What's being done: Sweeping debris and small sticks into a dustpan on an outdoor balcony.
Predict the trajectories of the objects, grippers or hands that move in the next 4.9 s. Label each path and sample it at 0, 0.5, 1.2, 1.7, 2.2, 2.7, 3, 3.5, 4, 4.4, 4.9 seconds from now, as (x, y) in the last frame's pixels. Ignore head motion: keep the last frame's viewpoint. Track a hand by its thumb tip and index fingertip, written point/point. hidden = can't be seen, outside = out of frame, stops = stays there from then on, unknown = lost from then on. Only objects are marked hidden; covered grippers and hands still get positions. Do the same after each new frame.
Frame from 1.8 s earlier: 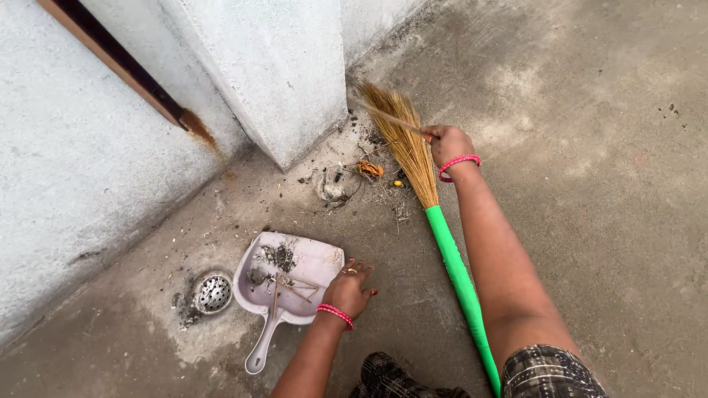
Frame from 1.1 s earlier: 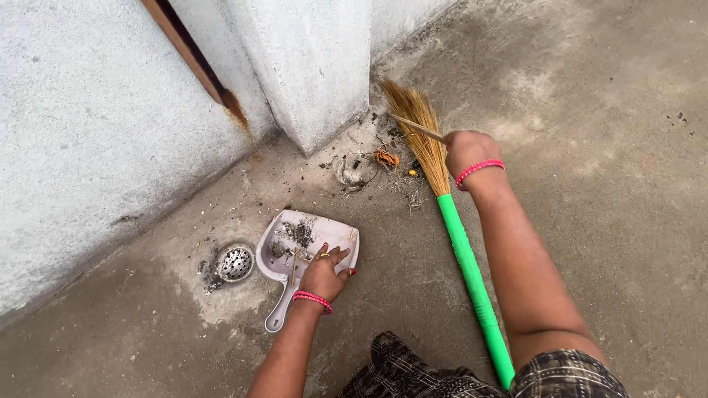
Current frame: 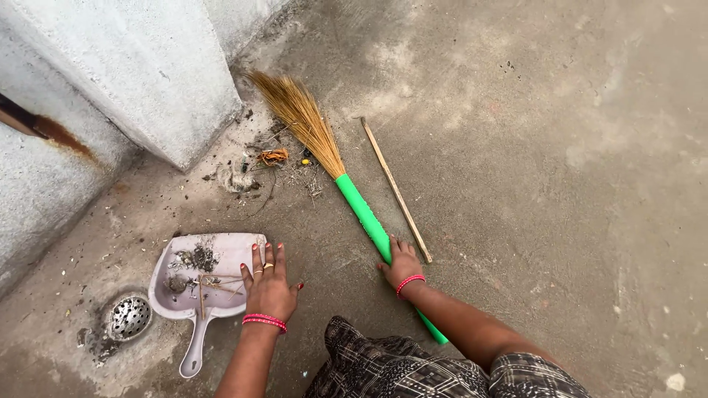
grass broom with green handle: (350, 191) (378, 176) (380, 173) (405, 214) (345, 268) (383, 225) (337, 252) (376, 230) (364, 256) (340, 248) (327, 237)
pale pink plastic dustpan: (206, 279) (206, 279) (210, 277) (209, 258) (205, 260) (196, 281) (188, 277) (183, 295) (184, 297) (153, 326) (151, 328)
left hand: (298, 286)/(277, 245) (300, 280)/(272, 244) (199, 344)/(182, 314) (171, 307)/(173, 287) (181, 306)/(175, 288) (163, 327)/(161, 312) (169, 308)/(164, 303) (159, 346)/(153, 324) (177, 340)/(172, 336) (152, 368)/(140, 367) (157, 368)/(143, 366)
right hand: (381, 261)/(394, 233) (399, 243)/(412, 226) (433, 248)/(435, 224) (455, 306)/(462, 279) (418, 336)/(414, 312) (448, 306)/(447, 274) (418, 297)/(405, 271) (452, 287)/(443, 259) (444, 291)/(434, 268) (421, 289)/(413, 272) (409, 283)/(398, 262)

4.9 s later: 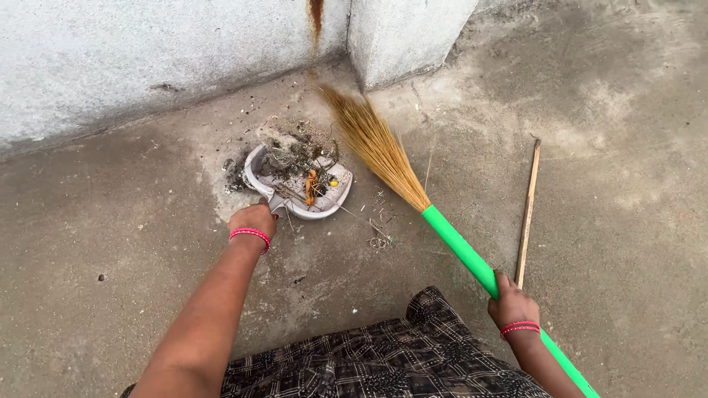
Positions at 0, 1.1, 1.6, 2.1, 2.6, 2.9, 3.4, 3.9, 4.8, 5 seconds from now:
grass broom with green handle: (431, 214) hidden (476, 258) (433, 272) (443, 339) (403, 308) (351, 277) (160, 346) (24, 380) (57, 307)
pale pink plastic dustpan: (295, 182) (292, 188) (292, 188) (283, 193) (224, 172) (166, 164) (18, 220) outside outside outside
left hand: (272, 214)/(262, 207) (330, 220)/(330, 195) (264, 176)/(265, 172) (269, 202)/(269, 210) (215, 188)/(222, 195) (152, 182)/(162, 192) (20, 227)/(37, 232) outside outside outside

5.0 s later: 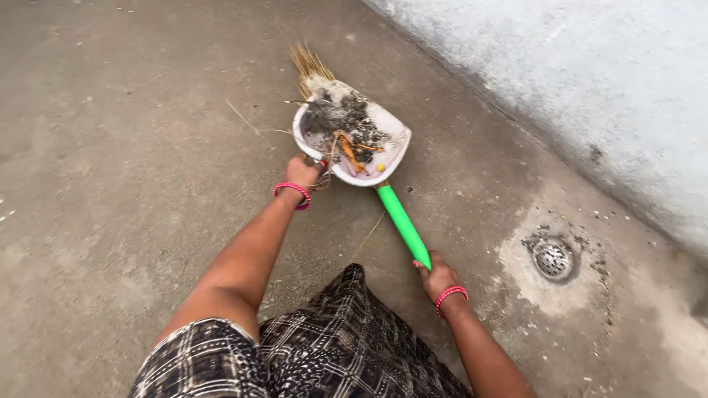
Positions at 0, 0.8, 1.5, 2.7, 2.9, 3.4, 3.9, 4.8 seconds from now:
grass broom with green handle: (384, 190) (582, 390) outside outside outside outside (659, 376) (550, 359)
pale pink plastic dustpan: (351, 135) (454, 216) (481, 232) (520, 242) (525, 246) (536, 252) (529, 246) (528, 234)
left hand: (326, 163)/(317, 160) (418, 209)/(408, 212) (435, 231)/(414, 221) (472, 241)/(455, 224) (472, 238)/(459, 221) (478, 260)/(479, 205) (464, 238)/(474, 206) (474, 215)/(468, 212)
right hand: (417, 264)/(429, 256) outside outside outside outside outside outside outside

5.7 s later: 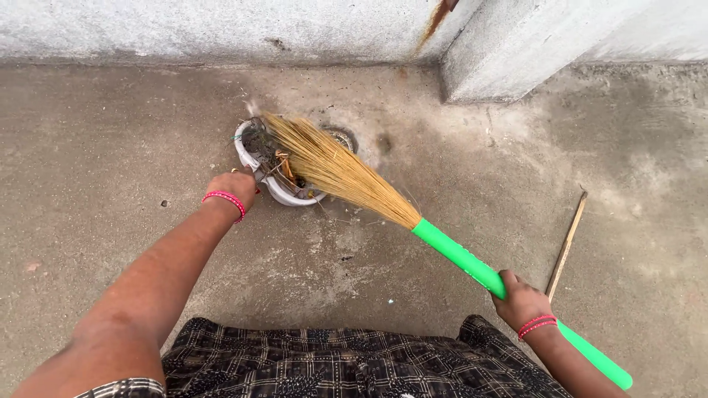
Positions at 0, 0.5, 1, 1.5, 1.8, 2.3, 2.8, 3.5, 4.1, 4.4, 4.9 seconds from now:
grass broom with green handle: (421, 228) (441, 232) (437, 217) (468, 197) (418, 208) (448, 156) (400, 194) (425, 210) (397, 191) (425, 166) (367, 168)
pale pink plastic dustpan: (279, 165) (272, 172) (274, 185) (273, 187) (272, 185) (228, 192) (218, 177) (238, 182) (232, 172) (220, 179) (181, 194)
left hand: (244, 183)/(242, 176) (227, 197)/(228, 183) (237, 217)/(235, 207) (234, 213)/(231, 212) (235, 217)/(233, 215) (199, 233)/(190, 216) (182, 212)/(180, 198) (190, 209)/(193, 201) (200, 208)/(195, 193) (188, 227)/(180, 203) (152, 240)/(144, 223)
right hand: (492, 291)/(503, 281) (521, 290)/(527, 278) (578, 273)/(560, 249) (610, 288)/(603, 240) (573, 270)/(551, 236) (519, 241)/(523, 187) (527, 284)/(510, 216) (574, 310)/(547, 237) (509, 270)/(492, 210) (541, 270)/(533, 203) (455, 244)/(443, 190)

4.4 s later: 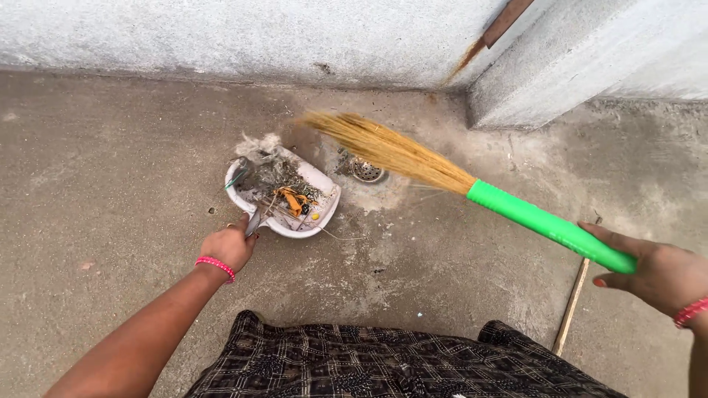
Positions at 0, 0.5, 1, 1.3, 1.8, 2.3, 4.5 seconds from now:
grass broom with green handle: (479, 192) (425, 192) (445, 187) (407, 168) (443, 227) (399, 181) hidden
pale pink plastic dustpan: (281, 195) (244, 206) (253, 199) (256, 196) (256, 199) (256, 199) (260, 177)
left hand: (253, 237)/(244, 215) (218, 248)/(209, 231) (236, 244)/(222, 234) (241, 243)/(225, 235) (206, 178)/(175, 168) (228, 176)/(212, 157) (247, 217)/(222, 223)
right hand: (594, 292)/(583, 231) (509, 265)/(497, 215) (543, 272)/(535, 219) (477, 239)/(472, 192) (569, 288)/(541, 238) (496, 243)/(485, 199) unknown

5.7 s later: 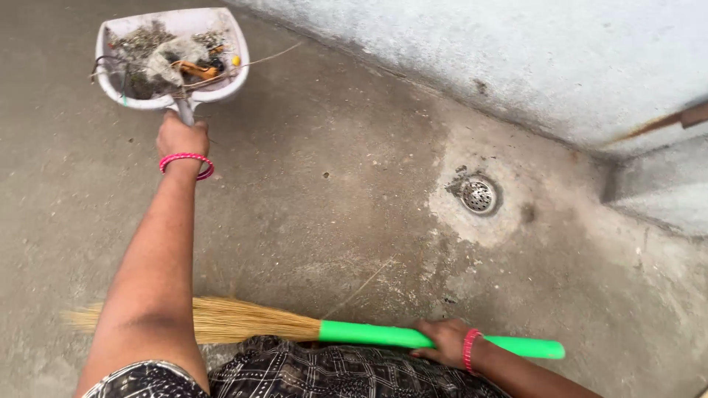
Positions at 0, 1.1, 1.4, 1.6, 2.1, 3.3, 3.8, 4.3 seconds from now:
grass broom with green handle: (325, 331) (571, 243) (480, 255) (509, 271) (556, 276) hidden hidden hidden
pale pink plastic dustpan: (173, 61) (332, 159) (342, 156) (344, 155) (344, 153) (316, 122) (205, 271) outside
left hand: (204, 125)/(183, 120) (298, 193)/(293, 181) (313, 192)/(307, 181) (314, 190)/(310, 176) (315, 192)/(307, 178) (301, 187)/(278, 168) outside outside
right hand: (415, 352)/(409, 326) (589, 339)/(611, 337) (538, 339)/(552, 321) (566, 352)/(583, 341) (602, 373)/(624, 369) unknown

